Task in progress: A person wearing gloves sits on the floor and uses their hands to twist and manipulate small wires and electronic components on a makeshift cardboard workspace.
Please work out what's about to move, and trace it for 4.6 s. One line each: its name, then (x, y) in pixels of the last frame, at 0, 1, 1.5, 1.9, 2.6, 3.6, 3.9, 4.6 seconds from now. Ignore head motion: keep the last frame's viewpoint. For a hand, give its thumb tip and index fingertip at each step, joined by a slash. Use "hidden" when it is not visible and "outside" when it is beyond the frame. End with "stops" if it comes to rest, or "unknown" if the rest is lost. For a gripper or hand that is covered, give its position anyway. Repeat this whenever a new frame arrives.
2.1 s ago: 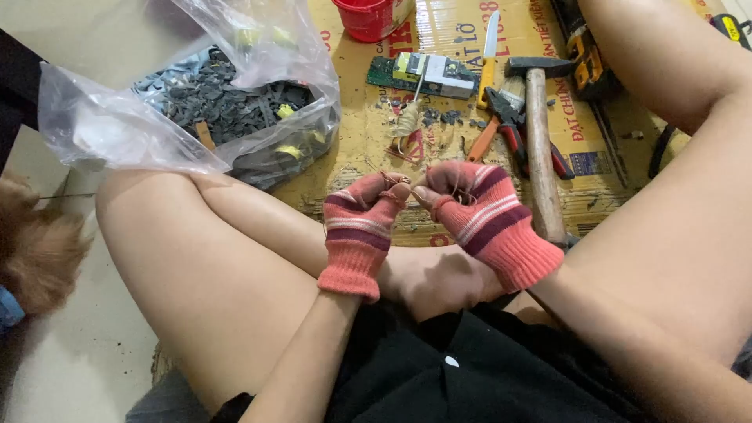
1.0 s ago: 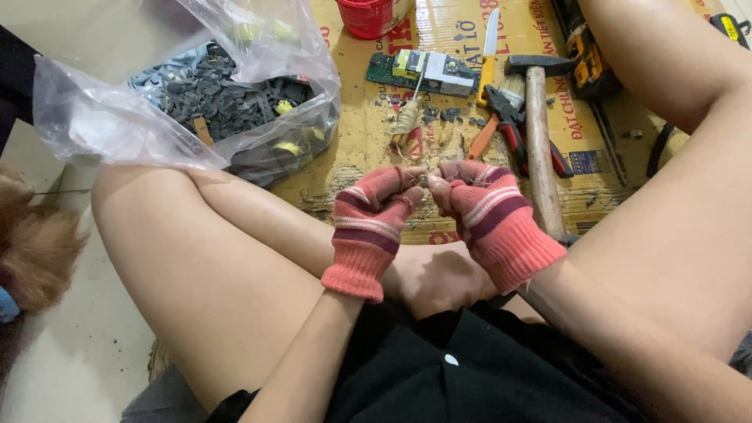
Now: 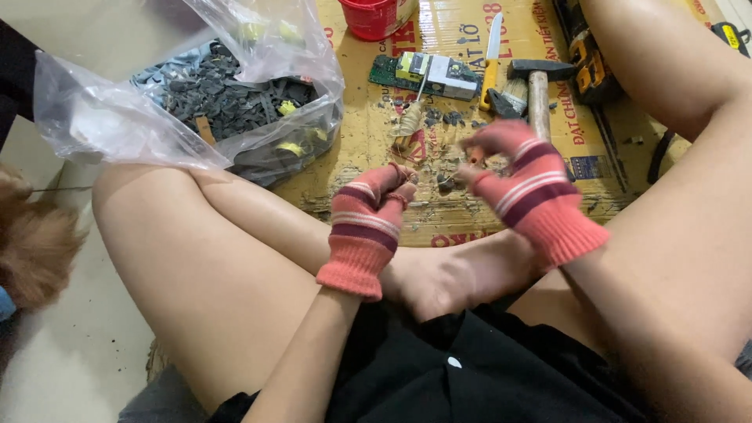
small coil of thin copper wire: (407, 174) (418, 185) (415, 187) (421, 184) (419, 197) (420, 200) (425, 186) (419, 206)
left hand: (412, 185)/(410, 173) (420, 192)/(423, 180) (418, 199)/(422, 185) (420, 185)/(423, 172) (425, 212)/(425, 196) (426, 211)/(426, 198) (431, 197)/(426, 183) (418, 219)/(418, 206)
right hand: (452, 167)/(458, 146) (434, 186)/(434, 191) (425, 190)/(426, 196) (434, 185)/(432, 182) (426, 201)/(438, 207) (424, 197)/(424, 205) (430, 172)/(432, 179) (437, 218)/(438, 222)

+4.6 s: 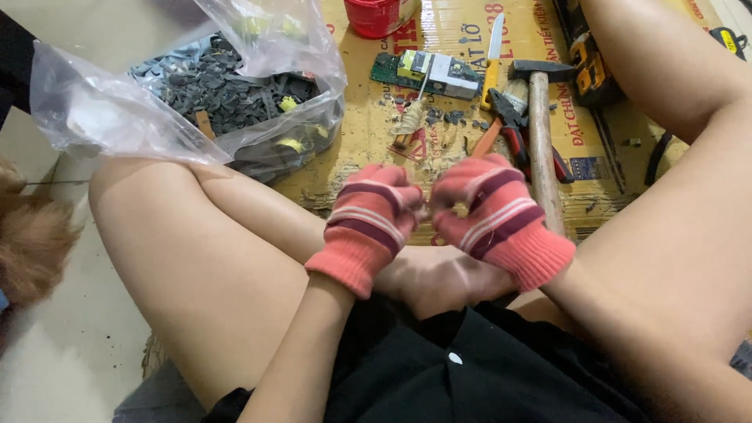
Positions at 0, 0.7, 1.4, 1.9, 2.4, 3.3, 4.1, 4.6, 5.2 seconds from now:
small coil of thin copper wire: (422, 204) (413, 189) (413, 188) (416, 184) (423, 189) (422, 191) (400, 178) (340, 149) (342, 155)
left hand: (421, 218)/(421, 205) (414, 198)/(413, 194) (414, 197)/(409, 183) (427, 196)/(420, 179) (430, 196)/(429, 185) (428, 200)/(425, 186) (405, 188)/(406, 177) (346, 142)/(343, 145) (349, 148)/(345, 152)
right hand: (439, 217)/(440, 221) (463, 151)/(450, 162) (428, 203)/(427, 192) (422, 190)/(430, 207) (431, 182)/(438, 184) (427, 174)/(420, 178) (425, 179)/(418, 192) (494, 107)/(503, 116) (390, 47)/(371, 54)

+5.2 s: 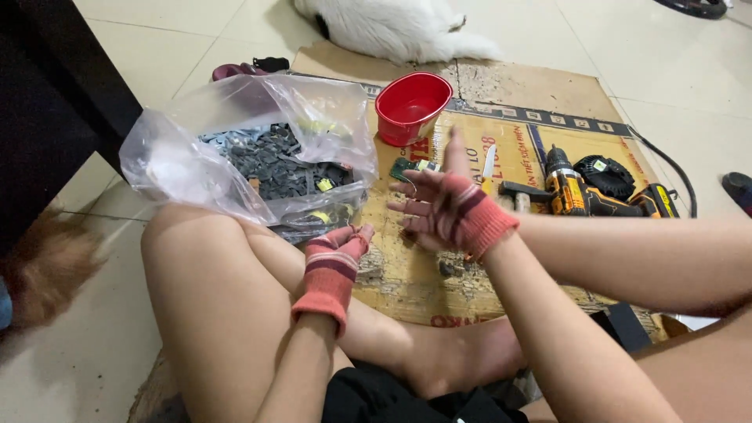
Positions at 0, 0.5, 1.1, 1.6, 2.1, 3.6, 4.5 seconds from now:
small coil of thin copper wire: (365, 230) (336, 219) (294, 208) (312, 208) (310, 208) (390, 257) (375, 246)
left hand: (374, 226)/(367, 228) (347, 227)/(349, 231) (280, 200)/(295, 205) (303, 202)/(315, 205) (305, 201)/(313, 202) (393, 261)/(390, 257) (382, 247)/(380, 237)
right hand: (427, 163)/(409, 163) (535, 176)/(527, 171) (634, 171)/(625, 183) (590, 180)/(563, 165) (520, 94)/(503, 116) (401, 264)/(396, 261) (435, 229)/(429, 230)

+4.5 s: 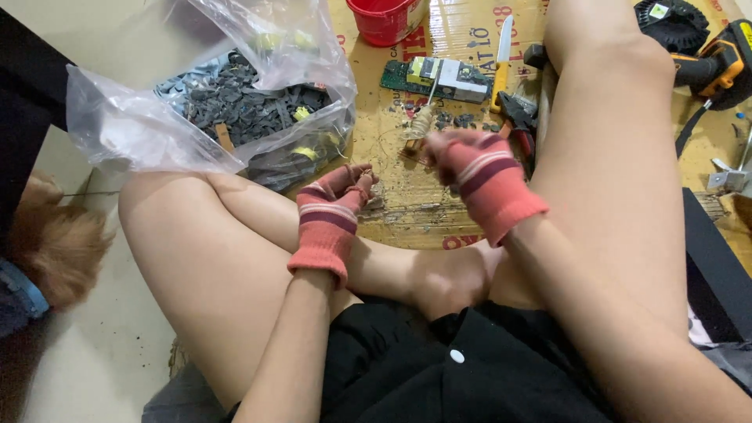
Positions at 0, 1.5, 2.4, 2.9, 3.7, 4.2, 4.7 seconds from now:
small coil of thin copper wire: (368, 175) (397, 174) (385, 171) (387, 169) (399, 156) (405, 161) (397, 161)
left hand: (376, 175)/(373, 164) (409, 173)/(406, 164) (390, 166)/(387, 164) (401, 169)/(392, 161) (403, 158)/(400, 146) (400, 154)/(399, 143) (394, 160)/(395, 149)
right hand: (428, 143)/(423, 145) (415, 179)/(405, 177) (403, 180)/(405, 181) (419, 157)/(425, 156) (405, 164)/(411, 169) (404, 170)/(406, 168) (396, 176)/(398, 175)

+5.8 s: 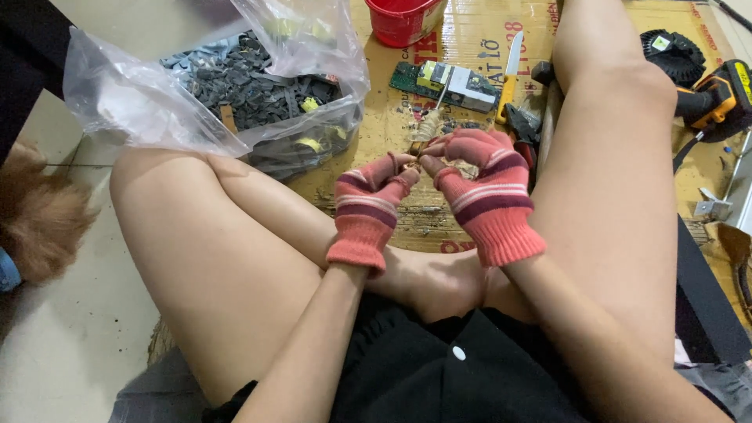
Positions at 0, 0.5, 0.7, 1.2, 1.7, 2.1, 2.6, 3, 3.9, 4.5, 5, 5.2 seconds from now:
small coil of thin copper wire: (412, 166) (406, 173) (402, 181) (407, 183) (401, 179) (395, 184) (408, 179) (422, 175) (376, 164) (397, 162) stops
left hand: (423, 168)/(416, 154) (412, 181)/(410, 172) (400, 189)/(404, 187) (407, 192)/(406, 190) (401, 179)/(393, 176) (399, 192)/(401, 184) (408, 186)/(409, 183) (418, 180)/(417, 177) (393, 167)/(378, 160) (405, 168)/(401, 153) (412, 164)/(411, 158) (408, 161)/(411, 163)
right hand: (422, 161)/(426, 158) (421, 187)/(418, 186) (415, 201)/(410, 203) (425, 192)/(412, 194) (411, 182)/(405, 179) (410, 190)/(412, 190) (420, 172)/(411, 169) (442, 133)/(459, 151) (496, 118)/(488, 117) (408, 166)/(409, 172) (408, 168)/(412, 177) (409, 162)/(415, 162)

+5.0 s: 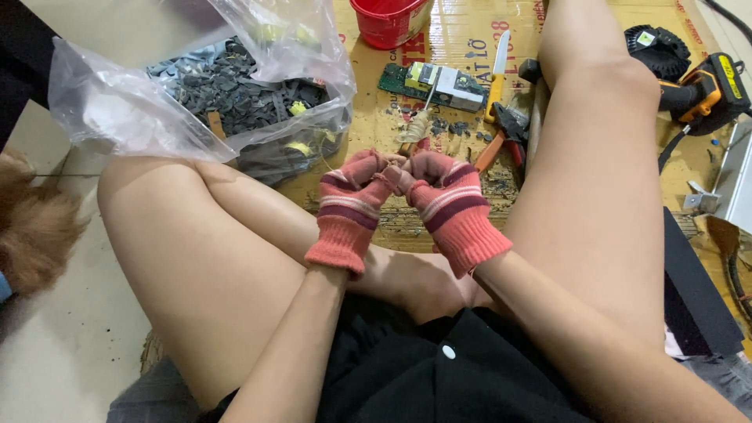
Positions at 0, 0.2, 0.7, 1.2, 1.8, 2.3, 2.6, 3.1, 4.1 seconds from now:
small coil of thin copper wire: (392, 163) (388, 159) (390, 167) (406, 167) (367, 167) (379, 166) (388, 156) (386, 160) (407, 176)
left hand: (399, 164)/(399, 159) (395, 162)/(398, 163) (398, 179)/(392, 172) (410, 175)/(406, 171) (377, 173)/(375, 175) (385, 165)/(383, 164) (391, 153)/(392, 150) (396, 164)/(397, 159) (413, 185)/(409, 180)
right hand: (396, 169)/(400, 177) (396, 163)/(402, 162) (396, 160)/(393, 158) (412, 166)/(407, 157) (546, 80)/(523, 115) (393, 169)/(393, 167) (411, 174)/(403, 179) (388, 170)/(391, 180) (420, 185)/(405, 178)

